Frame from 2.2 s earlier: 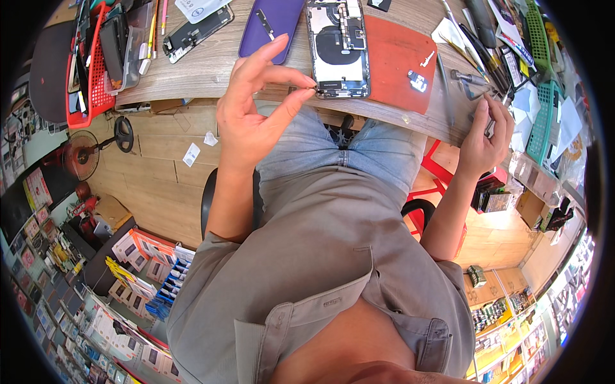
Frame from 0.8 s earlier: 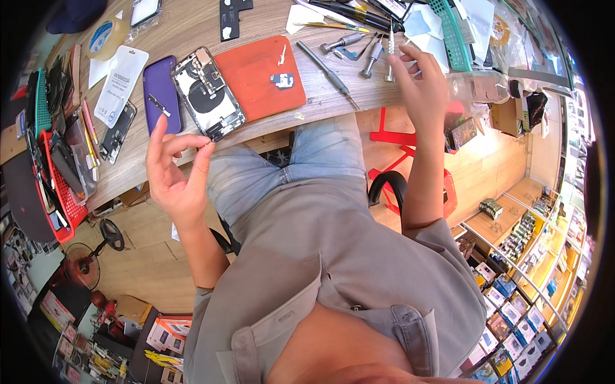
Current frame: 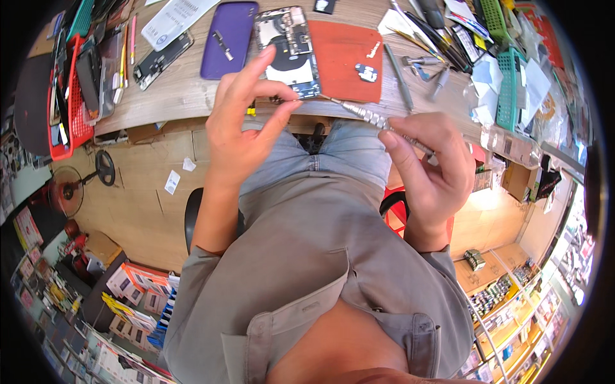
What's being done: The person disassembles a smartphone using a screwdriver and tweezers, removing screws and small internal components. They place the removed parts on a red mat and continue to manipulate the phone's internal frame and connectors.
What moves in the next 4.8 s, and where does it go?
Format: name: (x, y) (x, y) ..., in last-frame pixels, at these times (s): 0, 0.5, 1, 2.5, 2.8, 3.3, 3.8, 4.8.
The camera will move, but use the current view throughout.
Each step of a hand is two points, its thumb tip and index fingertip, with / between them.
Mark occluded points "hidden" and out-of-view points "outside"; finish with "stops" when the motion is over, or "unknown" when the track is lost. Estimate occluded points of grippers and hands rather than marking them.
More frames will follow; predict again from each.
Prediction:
silver precision screwdriver: (370, 116) (344, 118) (343, 123) (429, 1) outside outside (421, 28) outside
left hand: (294, 104)/(267, 48) (294, 107)/(273, 52) (294, 107)/(280, 56) (289, 106)/(265, 56) (283, 110)/(256, 61) (297, 110)/(279, 59) (288, 101)/(268, 49) (289, 117)/(269, 67)
right hand: (382, 135)/(397, 124) (360, 131)/(365, 120) (359, 132)/(363, 125) (404, 7)/outside outside outside (404, 29)/(407, 10) outside

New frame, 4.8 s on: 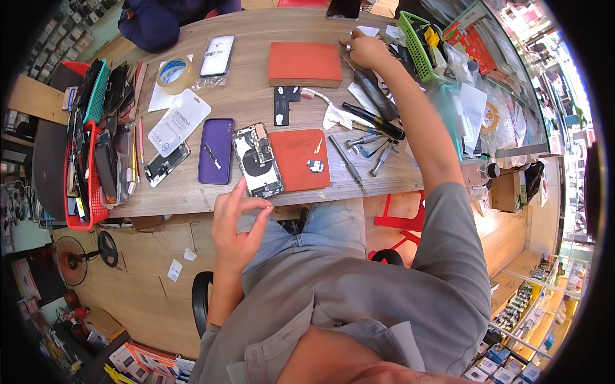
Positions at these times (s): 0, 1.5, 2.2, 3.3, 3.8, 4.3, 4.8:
silver precision screwdriver: (348, 47) (364, 56) (366, 143) (315, 194) (314, 201) stops
left hand: (265, 208)/(245, 176) (263, 207)/(240, 175) (276, 204)/(256, 170) (281, 202)/(250, 163) (282, 204)/(260, 169) (283, 202)/(256, 167) (282, 201)/(256, 165)
right hand: (356, 51)/(341, 42) (342, 57)/(349, 52) (380, 129)/(368, 130) (322, 192)/(329, 175) (315, 202)/(323, 186) (315, 202)/(328, 184) (324, 199)/(331, 185)

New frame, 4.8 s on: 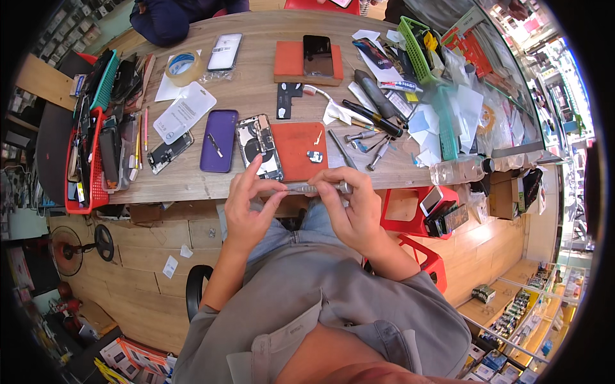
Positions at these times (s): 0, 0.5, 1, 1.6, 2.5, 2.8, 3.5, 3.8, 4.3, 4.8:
gold-edged smartphone: hidden hidden hidden hidden (266, 78) (266, 78) (266, 78) (266, 78) (266, 78) (321, 114)
left hand: (281, 191)/(257, 153) (283, 194)/(259, 156) (284, 196)/(262, 158) (284, 196)/(259, 156) (285, 197)/(262, 158) (285, 196)/(263, 157) (286, 197)/(263, 158) (285, 196)/(268, 159) (278, 197)/(257, 162) (273, 199)/(246, 163)
right hand: (322, 187)/(329, 172) (318, 188)/(330, 173) (313, 191)/(327, 174) (317, 188)/(330, 174) (319, 193)/(331, 176) (319, 191)/(330, 175) (317, 192)/(328, 174) (318, 191)/(328, 174) (298, 88)/(305, 61) (300, 51)/(307, 42)

